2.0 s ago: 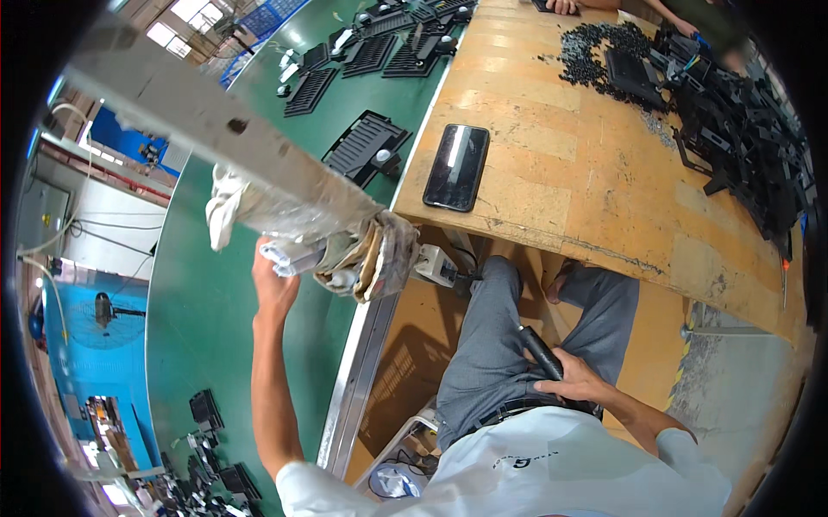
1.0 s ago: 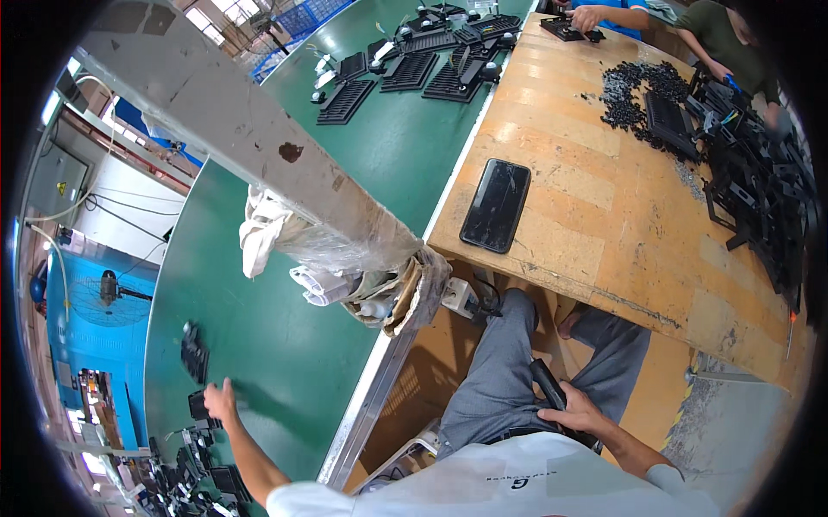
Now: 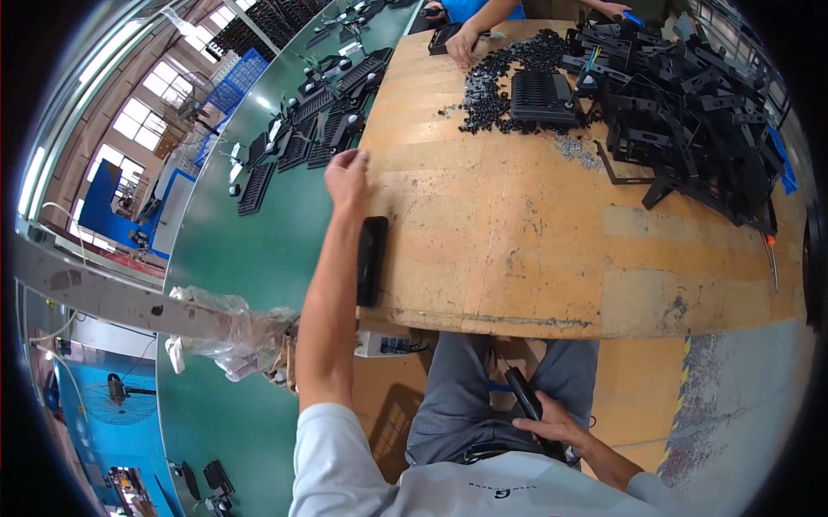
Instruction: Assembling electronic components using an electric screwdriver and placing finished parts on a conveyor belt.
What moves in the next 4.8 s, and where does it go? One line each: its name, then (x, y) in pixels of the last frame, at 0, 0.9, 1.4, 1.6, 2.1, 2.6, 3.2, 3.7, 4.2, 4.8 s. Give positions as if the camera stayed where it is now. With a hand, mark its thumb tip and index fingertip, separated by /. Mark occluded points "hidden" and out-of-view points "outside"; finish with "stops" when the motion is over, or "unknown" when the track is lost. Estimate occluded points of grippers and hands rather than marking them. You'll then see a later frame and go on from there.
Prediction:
black electric screwdriver: (524, 394) (534, 393) (557, 405) (566, 407) (564, 407) (563, 404) (552, 401) (554, 405) (558, 407) (564, 407)
black finned floodlight with sensor: (330, 138) (333, 104) (527, 235) (538, 254) (547, 255) stops
black U-shaped metal bracket: (634, 181) (634, 181) (634, 181) (634, 181) (634, 181) (634, 181) (634, 181) (634, 181) (640, 180) (600, 166)
left hand: (365, 153)/(358, 153) (299, 94)/(301, 104) (547, 255)/(542, 252) (573, 289)/(574, 285) (471, 190)/(478, 182) (430, 119)/(432, 113) (458, 132)/(459, 126) (485, 129)/(482, 123) (622, 183)/(627, 170) (565, 149)/(568, 148)
right hand: (514, 424)/(527, 404) (519, 417)/(534, 400) (539, 433)/(557, 412) (546, 435)/(566, 415) (545, 434)/(561, 416) (544, 431)/(566, 411) (535, 428)/(562, 404) (534, 431)/(557, 410) (537, 432)/(564, 408) (544, 431)/(567, 412)

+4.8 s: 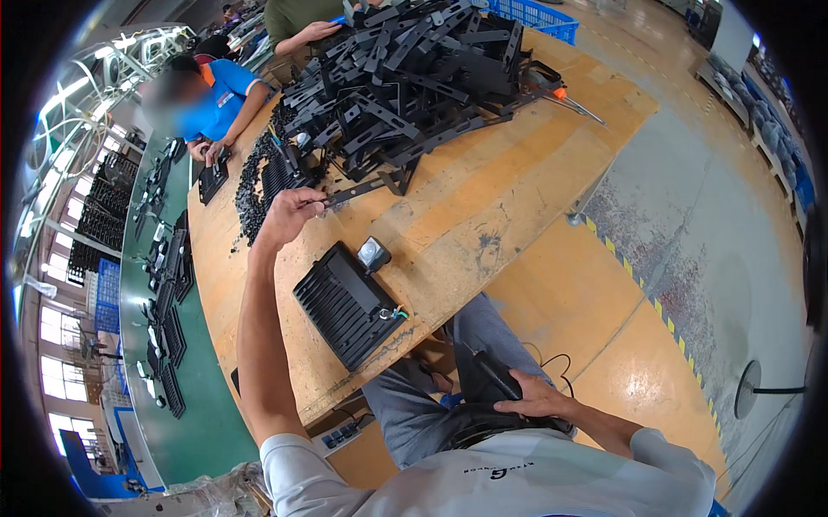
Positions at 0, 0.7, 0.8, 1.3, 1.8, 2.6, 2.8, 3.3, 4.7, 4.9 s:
black electric screwdriver: (499, 377) (489, 381) (490, 381) (487, 381) (492, 379) (491, 378) (491, 380) (453, 410) (428, 431) (429, 425)
black U-shaped metal bracket: (356, 191) (240, 290) (264, 299) (301, 331) (299, 337) stops
left hand: (318, 206)/(321, 203) (247, 302)/(266, 316) (264, 313)/(279, 332) (328, 340)/(332, 357) (299, 307)/(299, 321) (261, 252)/(258, 251) (251, 260)/(252, 264) (309, 356)/(314, 353) (366, 403)/(366, 400) (361, 396)/(361, 393)
right hand: (495, 409)/(510, 375) (490, 412)/(500, 384) (491, 412)/(500, 384) (488, 413)/(497, 384) (494, 410)/(502, 371) (491, 409)/(502, 384) (492, 411)/(502, 378) (471, 453)/(456, 419) (449, 472)/(429, 443) (447, 468)/(436, 435)

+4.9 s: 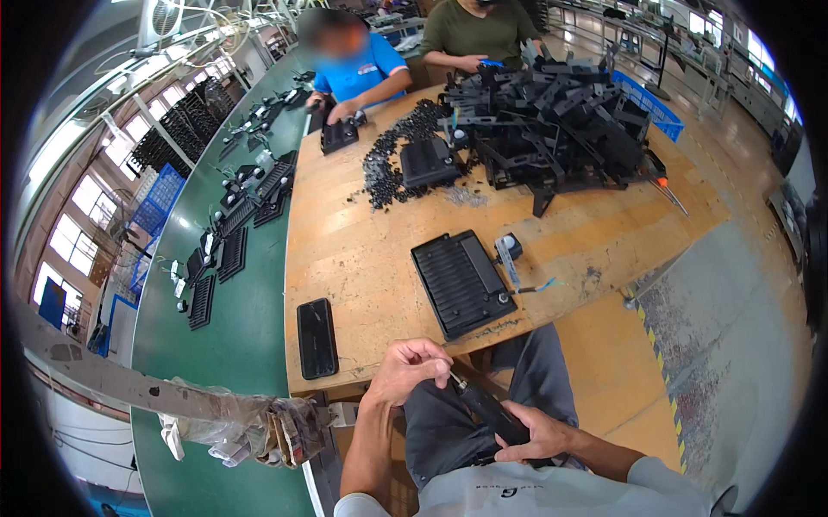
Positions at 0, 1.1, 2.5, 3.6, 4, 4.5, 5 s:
black electric screwdriver: (493, 414) (518, 402) (536, 395) (522, 385) (516, 382) (513, 382) (509, 383)
left hand: (446, 365)/(445, 362) (431, 200)/(431, 195) (467, 273)/(469, 267) (467, 275)/(469, 269) (466, 309)/(466, 305) stops
right hand: (496, 459)/(492, 428) (516, 446)/(514, 402) (529, 438)/(529, 409) (515, 425)/(514, 397) (509, 425)/(509, 393) (507, 425)/(507, 392) (503, 427)/(502, 392)

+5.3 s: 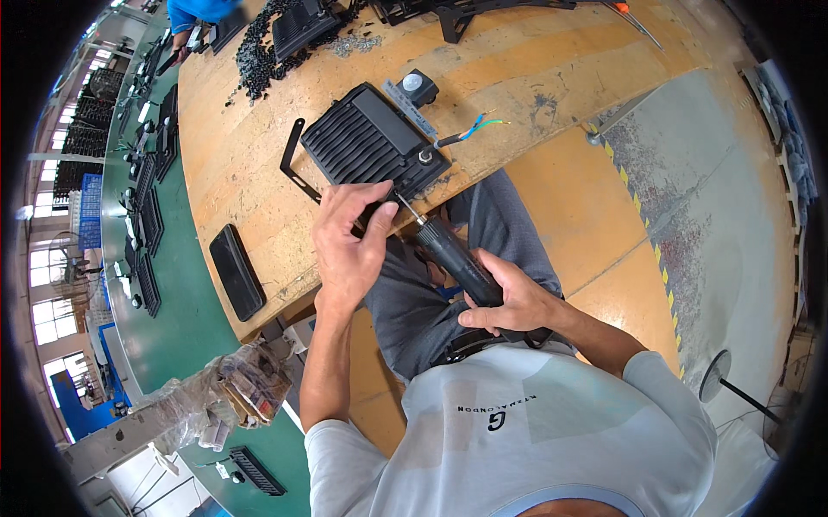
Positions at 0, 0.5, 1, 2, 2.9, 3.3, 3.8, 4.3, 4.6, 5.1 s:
black electric screwdriver: (459, 262) (466, 269) (471, 267) (477, 265) (484, 257) (482, 250) (513, 280) (497, 291) (498, 287) (500, 280)
black finned floodlight with sensor: (374, 147) (374, 147) (374, 147) (374, 147) (374, 147) (374, 147) (371, 155) (345, 153) (354, 162) (359, 154)
black U-shaped metal bracket: (308, 193) (309, 181) (323, 172) (319, 175) (316, 176) (314, 179) (305, 170) (311, 118) (390, 131) (409, 128)
left hand: (385, 202)/(383, 188) (391, 203)/(394, 191) (402, 200)/(398, 193) (392, 207)/(392, 194) (392, 207)/(394, 191) (390, 207)/(393, 189) (350, 222)/(355, 203) (295, 194)/(291, 188) (297, 129)/(305, 123) (263, 103)/(260, 95)
right hand: (462, 322)/(453, 276) (465, 328)/(463, 285) (467, 319)/(467, 283) (473, 322)/(473, 282) (488, 319)/(471, 271) (484, 309)/(478, 272) (516, 332)/(519, 277) (502, 337)/(501, 290) (502, 332)/(505, 288) (501, 323)/(505, 282)

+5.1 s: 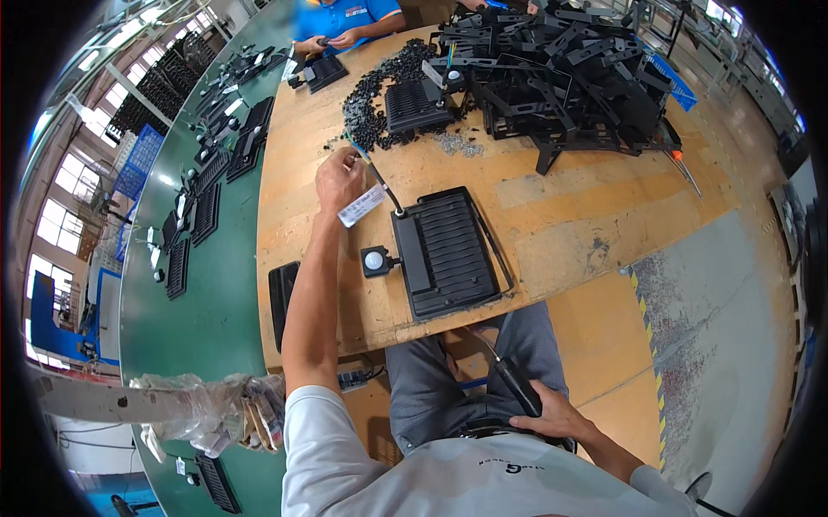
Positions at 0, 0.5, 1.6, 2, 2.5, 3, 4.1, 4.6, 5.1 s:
black electric screwdriver: (520, 386) (527, 401) (509, 386) (507, 386) (503, 376) (524, 372) (526, 373) (530, 378) (520, 385)
left hand: (356, 166)/(354, 156) (322, 169)/(328, 164) (448, 317)/(453, 314) (465, 319)/(470, 317) (472, 306)/(478, 293) (456, 156)/(455, 149) (460, 150)/(458, 145) (457, 147)/(453, 146) (424, 237)/(422, 238)
right hand: (512, 423)/(522, 389) (528, 443)/(522, 400) (508, 436)/(501, 387) (493, 428)/(502, 374) (488, 426)/(495, 374) (510, 418)/(516, 370) (513, 419)/(520, 371) (516, 421)/(519, 375) (516, 431)/(512, 392)

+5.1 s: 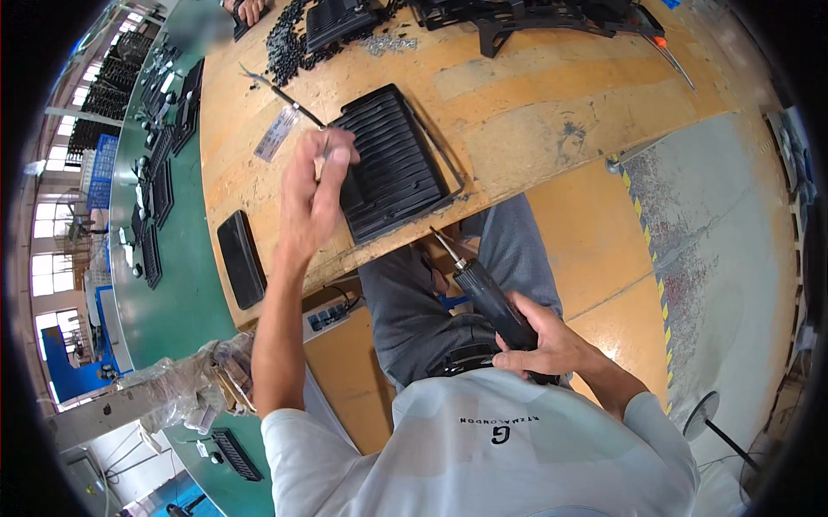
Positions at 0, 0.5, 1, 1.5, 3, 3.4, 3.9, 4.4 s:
black electric screwdriver: (495, 304) (490, 299) (484, 295) (473, 292) (480, 269) (481, 267) (478, 274) (480, 276)
left hand: (343, 146)/(344, 148) (387, 200)/(388, 200) (394, 204)/(395, 202) (402, 211)/(399, 208) (350, 224)/(383, 194) (359, 222)/(383, 190) (373, 225)/(392, 194) (387, 223)/(398, 194)
right hand: (495, 360)/(488, 312) (485, 354)/(481, 305) (480, 349)/(476, 300) (469, 348)/(465, 301) (483, 319)/(470, 270) (486, 318)/(477, 264) (476, 327)/(469, 274) (475, 329)/(476, 288)

